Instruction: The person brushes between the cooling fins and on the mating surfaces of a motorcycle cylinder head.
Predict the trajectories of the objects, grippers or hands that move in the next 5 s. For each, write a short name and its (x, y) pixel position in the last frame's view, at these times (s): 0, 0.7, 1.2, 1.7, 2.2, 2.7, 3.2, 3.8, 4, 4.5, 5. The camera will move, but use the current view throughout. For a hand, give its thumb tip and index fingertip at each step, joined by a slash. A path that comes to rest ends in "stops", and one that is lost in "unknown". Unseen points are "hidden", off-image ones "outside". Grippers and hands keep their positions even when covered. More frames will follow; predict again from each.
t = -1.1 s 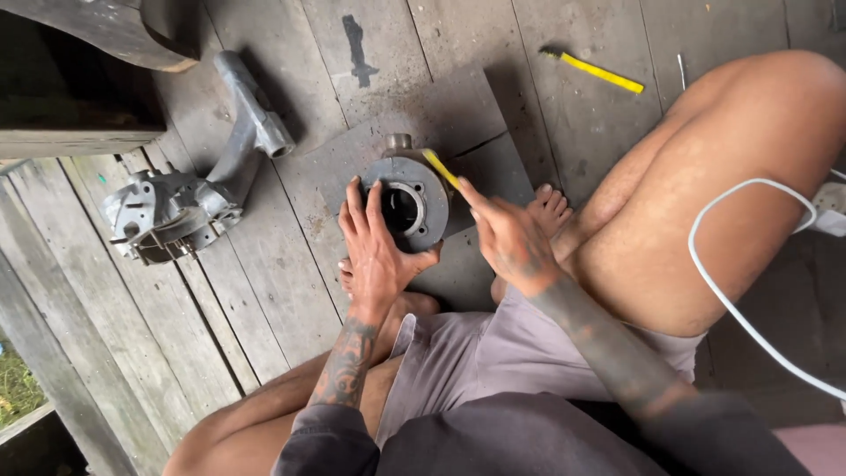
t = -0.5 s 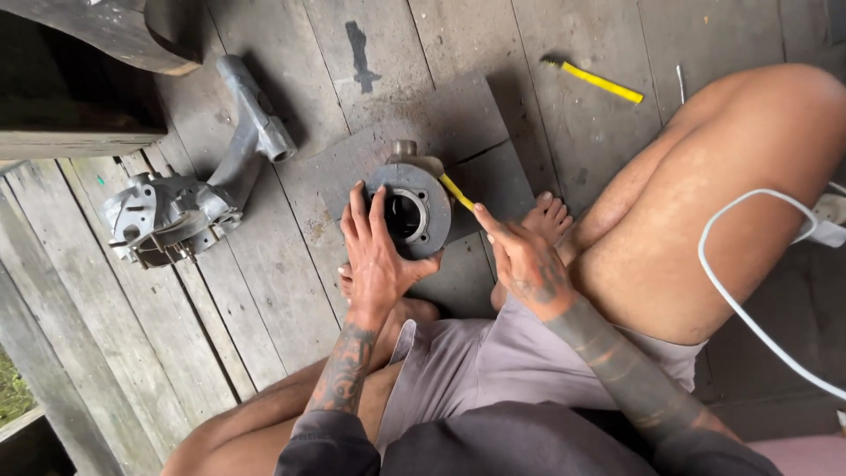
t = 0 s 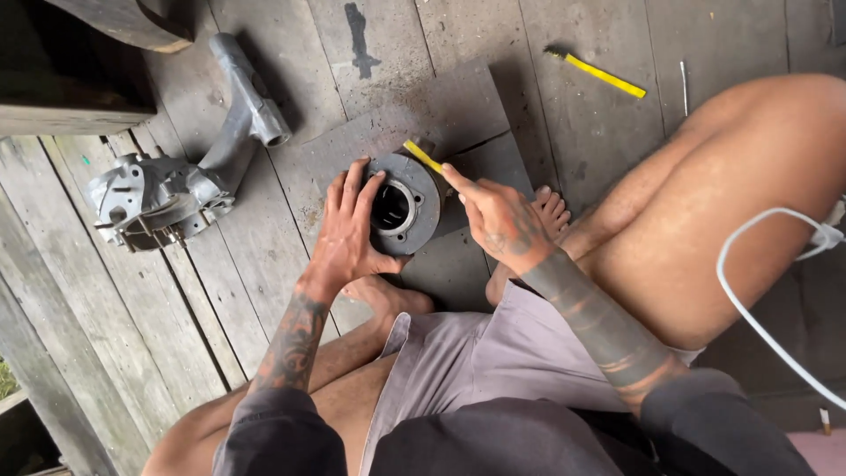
grey finned motorcycle cylinder: (399, 204) (397, 199) (397, 196) (398, 200) (399, 197) (400, 196) (398, 185) (397, 181) (398, 182) (384, 163) (382, 167)
yellow-handled wire brush: (435, 165) (416, 148) (449, 177) (433, 160) (438, 159) (445, 169) (447, 143) (457, 179) (453, 149) (436, 137) (445, 172)
left hand: (417, 264)/(382, 169) (408, 270)/(380, 170) (407, 270)/(380, 172) (406, 267)/(385, 177) (398, 271)/(387, 179) (409, 264)/(385, 174) (420, 246)/(375, 168) (434, 228)/(367, 168) (435, 229)/(367, 177) (421, 206)/(342, 169) (418, 202)/(351, 165)
right hand: (477, 196)/(450, 164) (458, 179)/(424, 147) (483, 205)/(448, 175) (471, 188)/(440, 158) (477, 191)/(443, 162) (480, 193)/(448, 165) (490, 186)/(461, 149) (493, 214)/(473, 178) (481, 183)/(457, 152) (467, 170)/(442, 139) (478, 205)/(452, 173)

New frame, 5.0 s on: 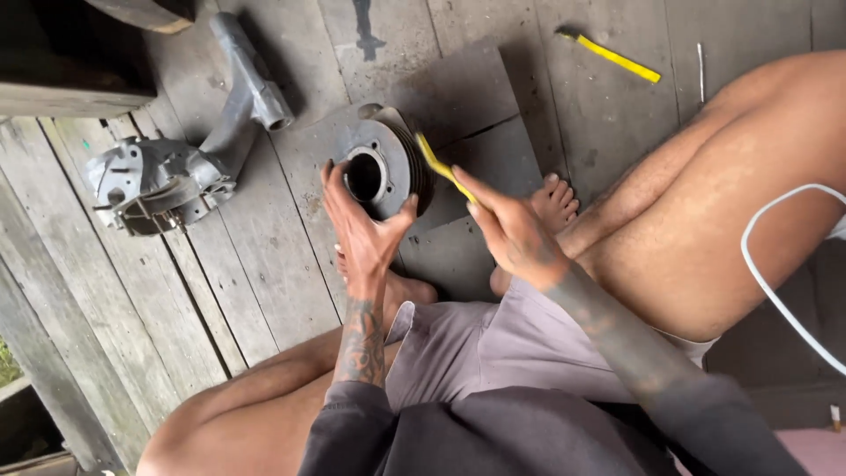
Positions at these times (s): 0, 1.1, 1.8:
grey finned motorcycle cylinder: (381, 165) (404, 174) (411, 179)
yellow-handled wire brush: (446, 172) (529, 157) (484, 160)
left hand: (417, 202)/(349, 163) (455, 213)/(380, 169) (380, 272)/(354, 213)
right hand: (479, 206)/(453, 173) (546, 200)/(533, 171) (460, 181)/(505, 146)

